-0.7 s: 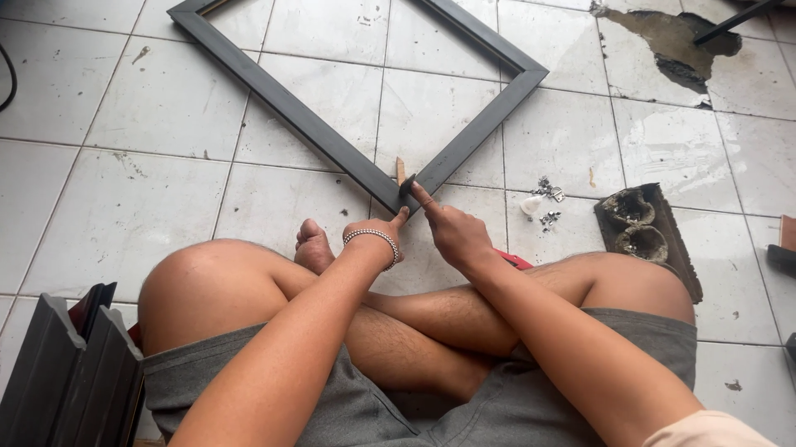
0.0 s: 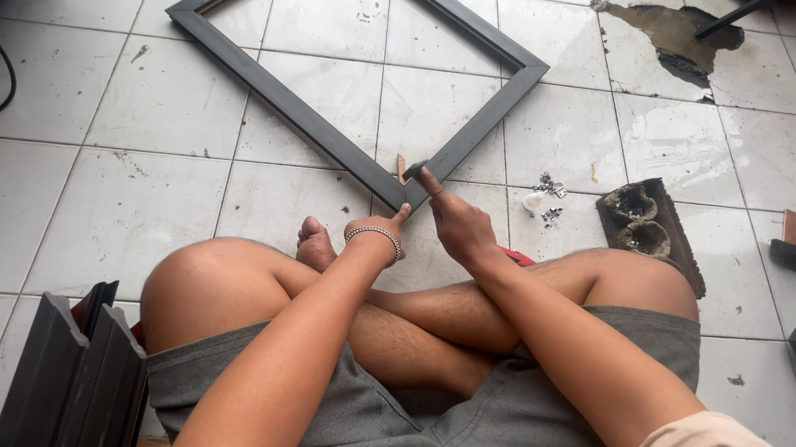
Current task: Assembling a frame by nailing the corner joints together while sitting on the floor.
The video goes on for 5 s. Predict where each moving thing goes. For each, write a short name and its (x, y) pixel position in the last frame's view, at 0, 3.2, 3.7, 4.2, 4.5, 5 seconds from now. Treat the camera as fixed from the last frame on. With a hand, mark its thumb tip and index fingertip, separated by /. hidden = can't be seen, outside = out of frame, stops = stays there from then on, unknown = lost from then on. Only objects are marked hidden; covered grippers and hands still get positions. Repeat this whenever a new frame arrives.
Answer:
small hammer with wooden handle: (437, 201) (468, 228) stops
right hand: (436, 207)/(423, 172) (477, 209)/(475, 204) (481, 203)/(478, 197) (472, 190)/(469, 184) (471, 194)/(464, 194) (439, 196)/(437, 204)

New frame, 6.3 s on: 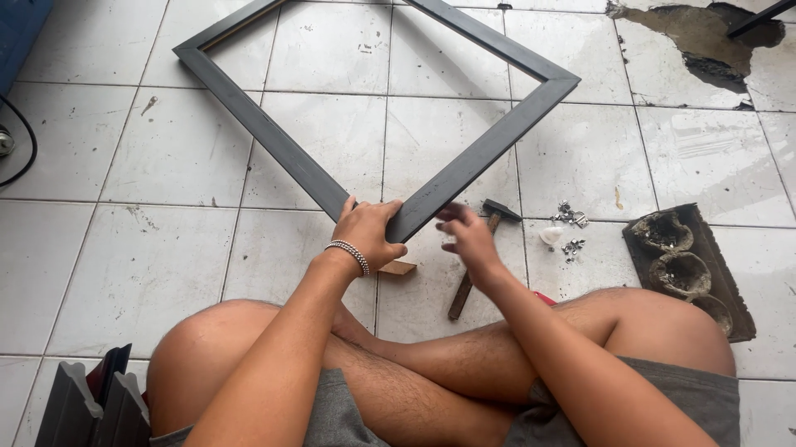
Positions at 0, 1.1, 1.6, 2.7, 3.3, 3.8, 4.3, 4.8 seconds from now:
left hand: (400, 250)/(398, 205) (356, 206)/(306, 207) (372, 210)/(339, 200) (396, 252)/(379, 216) (386, 249)/(396, 196) (400, 244)/(403, 225) (399, 244)/(398, 225) (389, 223)/(391, 207)
right hand: (443, 226)/(442, 208) (484, 204)/(476, 212) (438, 225)/(429, 237) (422, 243)/(423, 234) (433, 227)/(432, 210) (623, 183)/(625, 183) (586, 245)/(583, 231) (602, 212)/(608, 207)

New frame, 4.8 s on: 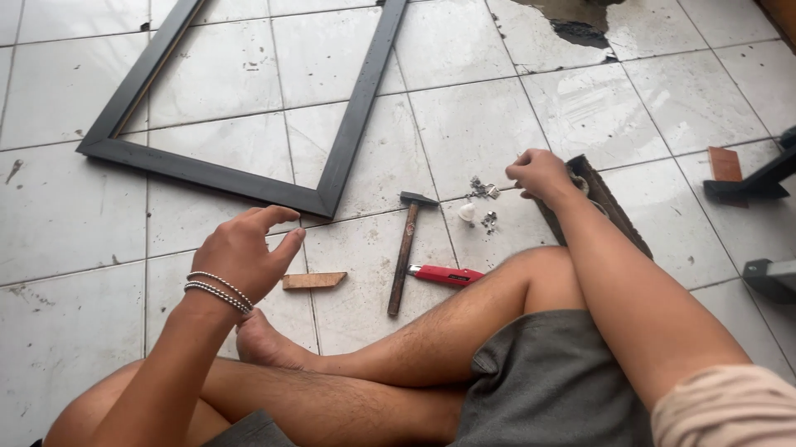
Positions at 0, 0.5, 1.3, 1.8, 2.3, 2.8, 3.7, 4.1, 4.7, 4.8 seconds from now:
small hammer with wooden handle: (405, 251) (405, 251) (405, 251) (405, 251) (405, 251) (405, 251) (405, 251) (405, 251) (412, 231) (398, 227)
left hand: (294, 233)/(295, 217) (316, 260)/(299, 220) (324, 256)/(312, 221) (324, 257)/(312, 222) (324, 259)/(312, 221) (325, 261)/(313, 221) (324, 260)/(312, 221) (321, 260)/(310, 224) (336, 275)/(333, 244) (338, 274)/(336, 246)
right hand: (508, 179)/(513, 172) (347, 199)/(350, 193) (329, 200)/(323, 197) (325, 198)/(325, 189) (325, 202)/(324, 192) (327, 210)/(315, 183) (325, 210)/(317, 180) (361, 200)/(367, 194) (392, 231)/(399, 228) (385, 228)/(387, 218)

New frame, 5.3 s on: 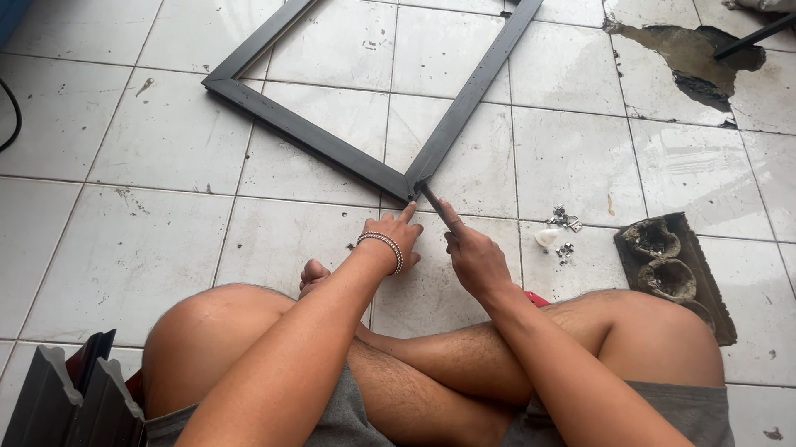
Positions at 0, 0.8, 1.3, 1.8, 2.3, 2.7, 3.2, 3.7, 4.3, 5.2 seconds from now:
dark grey picture frame: (379, 52) (379, 52) (379, 52) (379, 52) (379, 52) (379, 52) (379, 55) (381, 73) (378, 93) (381, 92)
small hammer with wooden handle: (450, 226) (449, 208) (440, 220) (439, 224) (442, 218) (477, 237) (463, 242) stops
small wooden wedge: (393, 254) (393, 254) (393, 254) (393, 254) (393, 254) (393, 254) (406, 232) (439, 176) (398, 189) (405, 198)
left hand: (415, 256)/(417, 231) (427, 266)/(411, 245) (426, 268)/(410, 247) (427, 267)/(410, 246) (426, 269)/(409, 248) (407, 205)/(401, 208) (372, 192)/(384, 154) (391, 225)/(394, 199) (390, 245)/(391, 212) (389, 247)/(388, 208)
right hand: (453, 236)/(442, 198) (448, 225)/(441, 189) (443, 229)/(431, 195) (442, 228)/(430, 195) (443, 229)/(435, 193) (468, 227)/(480, 213) (410, 243)/(413, 220) (436, 181)/(444, 178) (404, 207)/(397, 200) (411, 213)/(404, 215)

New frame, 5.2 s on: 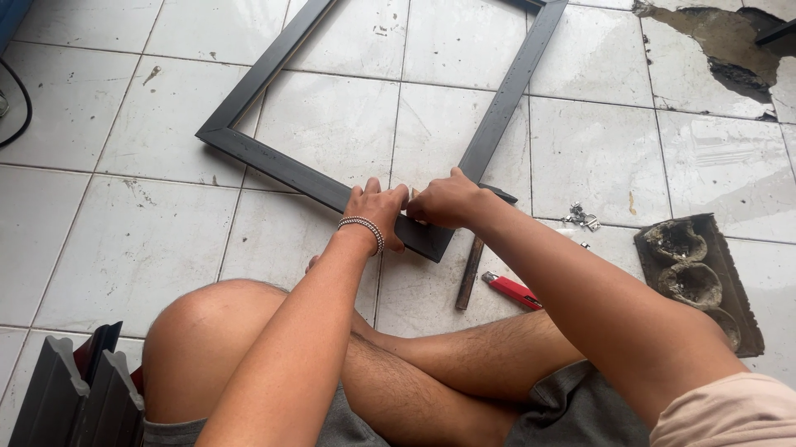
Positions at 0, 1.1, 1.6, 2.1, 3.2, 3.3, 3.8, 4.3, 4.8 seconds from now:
small hammer with wooden handle: (478, 247) (478, 247) (478, 247) (478, 247) (478, 247) (478, 247) (496, 245) (492, 258) (499, 250)
left hand: (399, 249)/(398, 209) (425, 294)/(436, 255) (424, 294)/(435, 258) (418, 294)/(427, 263) (420, 297)/(426, 265) (419, 297)/(425, 265) (417, 301)/(425, 270) (419, 310)/(418, 287) (423, 327)/(416, 293)
right hand: (422, 214)/(415, 216) (574, 252)/(570, 244) (599, 222)/(598, 217) (483, 197)/(481, 185) (435, 229)/(424, 204) (435, 230)/(425, 203) (488, 226)/(504, 206) (465, 250)/(449, 221) (470, 238)/(455, 207)

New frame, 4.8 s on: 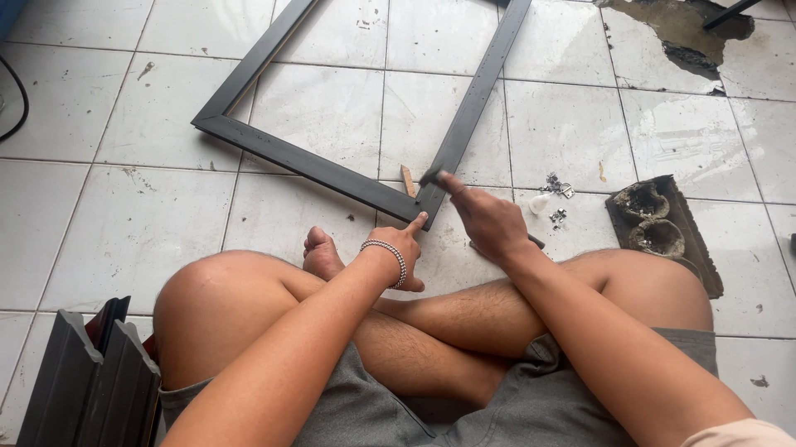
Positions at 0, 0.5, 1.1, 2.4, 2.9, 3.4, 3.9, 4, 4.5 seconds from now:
small hammer with wooden handle: (483, 211) (475, 223) (473, 225) (473, 221) (473, 225) (482, 210) (472, 210) stops
left hand: (417, 286)/(410, 259) (416, 286)/(409, 259) (416, 289)/(409, 259) (415, 290)/(408, 259) (417, 289)/(409, 257) (422, 289)/(411, 263) (416, 251)/(414, 254) (416, 256)/(414, 257) (431, 264)/(417, 299)
right hand: (456, 200)/(442, 173) (449, 210)/(431, 188) (450, 207)/(433, 186) (448, 210)/(437, 189) (448, 211)/(437, 196) (471, 194)/(469, 197) (495, 200)/(494, 197) (495, 197)/(493, 192) (501, 192)/(478, 208)

